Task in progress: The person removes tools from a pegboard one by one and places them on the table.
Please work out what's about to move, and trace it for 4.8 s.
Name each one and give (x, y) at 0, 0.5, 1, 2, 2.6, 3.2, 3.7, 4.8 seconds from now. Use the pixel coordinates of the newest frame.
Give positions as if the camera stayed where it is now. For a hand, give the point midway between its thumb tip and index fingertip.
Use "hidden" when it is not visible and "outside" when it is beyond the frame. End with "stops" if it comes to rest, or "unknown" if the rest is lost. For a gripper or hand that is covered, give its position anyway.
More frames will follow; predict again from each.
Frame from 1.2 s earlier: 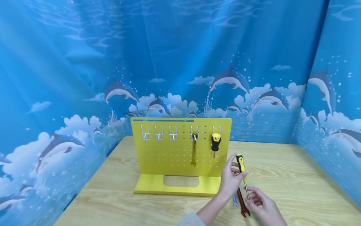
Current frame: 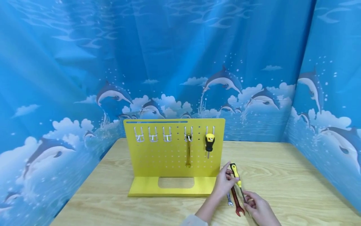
right hand: (243, 200) (243, 201) (242, 201) (243, 202) (242, 202) (243, 201) (243, 200) (245, 191)

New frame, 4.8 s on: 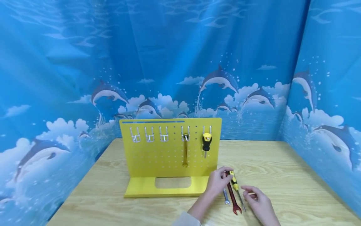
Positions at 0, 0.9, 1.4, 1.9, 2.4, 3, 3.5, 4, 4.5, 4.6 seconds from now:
gold combination wrench: (186, 151) (186, 151) (188, 152) (191, 157) (193, 161) (206, 161) (225, 160) (238, 165) (244, 171) (244, 172)
left hand: (233, 173) (185, 152) (187, 152) (189, 153) (192, 157) (204, 153) (221, 147) (235, 147) (241, 153) (241, 154)
right hand: (241, 190) (193, 172) (189, 168) (193, 173) (196, 178) (209, 178) (227, 178) (243, 184) (250, 188) (250, 189)

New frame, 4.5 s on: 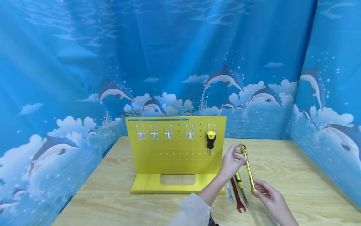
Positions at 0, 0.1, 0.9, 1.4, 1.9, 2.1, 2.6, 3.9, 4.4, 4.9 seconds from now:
gold combination wrench: (249, 169) (249, 171) (248, 177) (248, 179) (248, 181) (248, 182) (248, 184) stops
left hand: (245, 151) (245, 152) (243, 162) (242, 166) (243, 168) (243, 169) (243, 170) (244, 174) stops
right hand: (254, 186) (254, 187) (253, 194) (253, 196) (253, 198) stops

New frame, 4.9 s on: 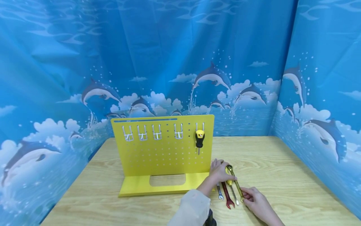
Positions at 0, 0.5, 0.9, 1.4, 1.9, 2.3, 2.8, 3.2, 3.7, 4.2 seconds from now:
gold combination wrench: (237, 184) (230, 181) stops
stubby black and yellow screwdriver: (200, 141) (200, 141) (200, 141) (200, 141) (200, 141) (200, 141) (202, 142) (203, 143) (207, 145) (220, 148)
left hand: (232, 171) (232, 166) (231, 162) (216, 159) (198, 143) (199, 135) (201, 136) (203, 138) (206, 140) (220, 143)
right hand: (242, 195) (243, 191) (240, 182) (222, 163) (202, 152) (200, 152) (201, 154) (203, 159) (208, 161) (220, 163)

